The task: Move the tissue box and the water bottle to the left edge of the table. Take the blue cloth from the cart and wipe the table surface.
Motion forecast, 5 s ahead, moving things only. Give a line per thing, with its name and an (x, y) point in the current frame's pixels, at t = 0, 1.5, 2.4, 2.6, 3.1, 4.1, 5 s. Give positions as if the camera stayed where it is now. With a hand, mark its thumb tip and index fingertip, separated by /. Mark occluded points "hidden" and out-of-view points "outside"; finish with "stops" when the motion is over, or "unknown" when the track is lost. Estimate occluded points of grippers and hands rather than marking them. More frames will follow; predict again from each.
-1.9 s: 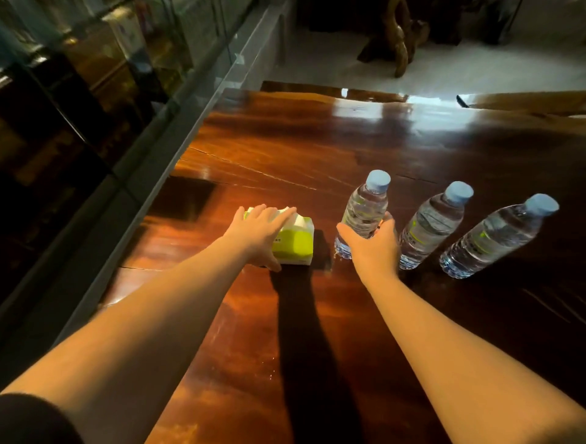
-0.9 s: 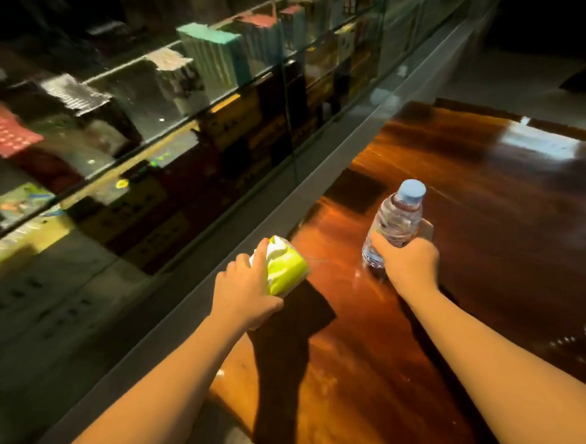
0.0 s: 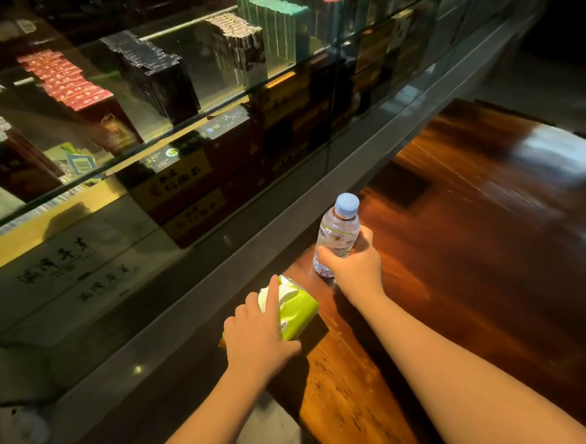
clear water bottle with blue cap: outside outside outside (543, 255) (393, 214) (389, 208) (389, 208)
clear water bottle with blue cap: outside outside outside outside (437, 190) (413, 182) (413, 182)
left hand: (305, 335)/(270, 272) outside outside (567, 269)/(550, 237) (407, 223)/(378, 200) (407, 254)/(377, 242) outside
right hand: (319, 249)/(346, 228) outside outside outside (417, 194)/(438, 178) (428, 199)/(452, 183) unknown

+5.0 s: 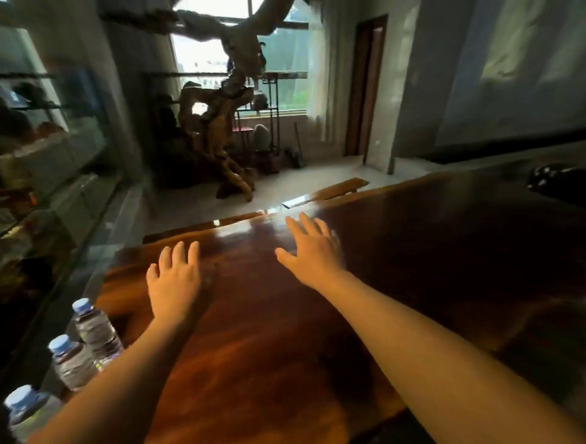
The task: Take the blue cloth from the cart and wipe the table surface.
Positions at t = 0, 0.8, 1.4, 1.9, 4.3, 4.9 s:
blue cloth: hidden hidden hidden hidden (302, 352) (237, 389)
left hand: (214, 266)/(192, 244) (496, 311)/(463, 278) outside unknown
right hand: (278, 248)/(288, 215) outside unknown

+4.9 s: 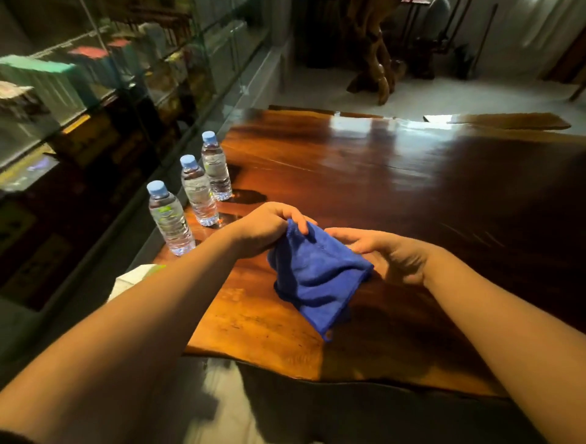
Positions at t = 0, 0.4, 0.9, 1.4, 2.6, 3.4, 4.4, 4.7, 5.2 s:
blue cloth: (318, 275) (323, 293) (349, 251) (297, 251) (351, 236) (282, 267) (307, 247) (283, 269) (351, 296)
left hand: (283, 236)/(305, 238) (270, 272)/(274, 252) (256, 291)/(229, 277) (256, 290)/(228, 272) (256, 293)/(228, 279) (246, 290)/(228, 276) stops
right hand: (342, 262)/(314, 242) (327, 282)/(322, 277) (353, 242)/(351, 242) (284, 276)/(282, 250) (319, 228)/(334, 215) (252, 268)/(254, 251) (270, 242)/(278, 228) (251, 270)/(253, 255) (312, 292)/(321, 275)

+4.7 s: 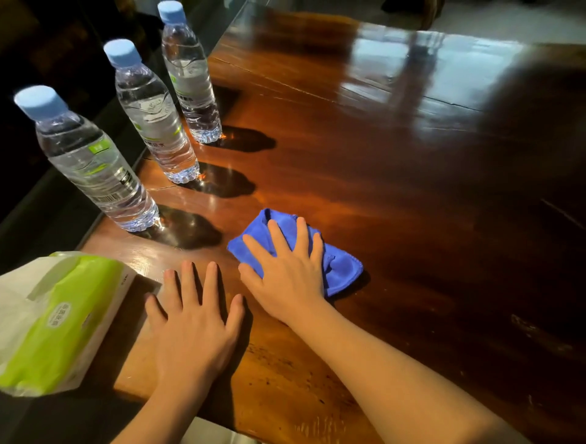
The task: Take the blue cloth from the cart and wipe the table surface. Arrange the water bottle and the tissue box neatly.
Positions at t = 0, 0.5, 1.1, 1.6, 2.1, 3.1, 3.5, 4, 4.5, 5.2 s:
clear water bottle with blue cap: (154, 114) (154, 114) (154, 114) (154, 114) (154, 114) (189, 110) (323, 101) (423, 115) (443, 126) (445, 140)
clear water bottle with blue cap: (191, 75) (191, 75) (191, 75) (191, 75) (191, 75) (252, 84) (417, 104) (516, 142) stops
blue cloth: (295, 255) (391, 300) (372, 286) stops
left hand: (237, 298)/(210, 265) (234, 297)/(208, 267) (222, 268)/(201, 252) (147, 114)/(103, 88) (168, 69)/(58, 48) (210, 108)/(171, 80) (351, 93)/(315, 64) (460, 110)/(432, 73) (486, 120)/(457, 85) (495, 125)/(437, 80)
right hand: (245, 263)/(249, 235) (342, 303)/(354, 272) (336, 253)/(353, 213) (314, 42)/outside (211, 64)/(251, 51) (232, 88)/(251, 63) (396, 96)/(426, 82) (500, 127)/(537, 119) (502, 131)/(538, 121) (503, 140)/(567, 124)

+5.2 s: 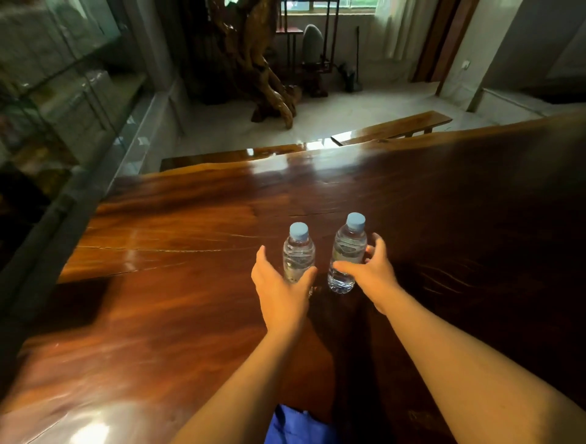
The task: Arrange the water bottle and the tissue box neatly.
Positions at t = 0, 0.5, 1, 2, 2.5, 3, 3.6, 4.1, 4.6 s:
green and white tissue pack: outside outside outside outside (64, 419) (149, 323) (174, 310) (178, 314) (170, 320)
clear water bottle with blue cap: outside outside outside outside (183, 324) (242, 281) stops
left hand: (314, 268)/(261, 246) (185, 421)/(127, 400) outside outside outside/(27, 396) (144, 357)/(143, 291) (165, 339)/(175, 283) (173, 346)/(176, 282) (148, 360)/(135, 320)
right hand: (332, 265)/(370, 233) (233, 376)/(260, 317) outside outside (154, 347)/(178, 332) (216, 291)/(246, 269) (218, 285)/(249, 262) (217, 287)/(251, 259) (256, 326)/(279, 293)

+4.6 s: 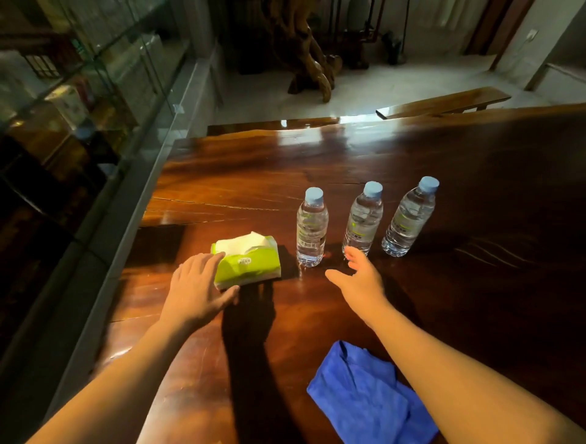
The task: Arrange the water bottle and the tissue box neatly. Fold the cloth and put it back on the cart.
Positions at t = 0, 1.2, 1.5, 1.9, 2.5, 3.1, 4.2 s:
blue cloth: (368, 396) (366, 405) (372, 411) (402, 391) outside outside hidden
left hand: (238, 288)/(222, 257) (350, 391)/(332, 371) (349, 380)/(354, 381) (372, 363)/(376, 355) (550, 403)/(541, 392) unknown
right hand: (325, 272)/(343, 248) (384, 395)/(385, 369) (390, 394)/(397, 391) (419, 369)/(409, 356) outside unknown

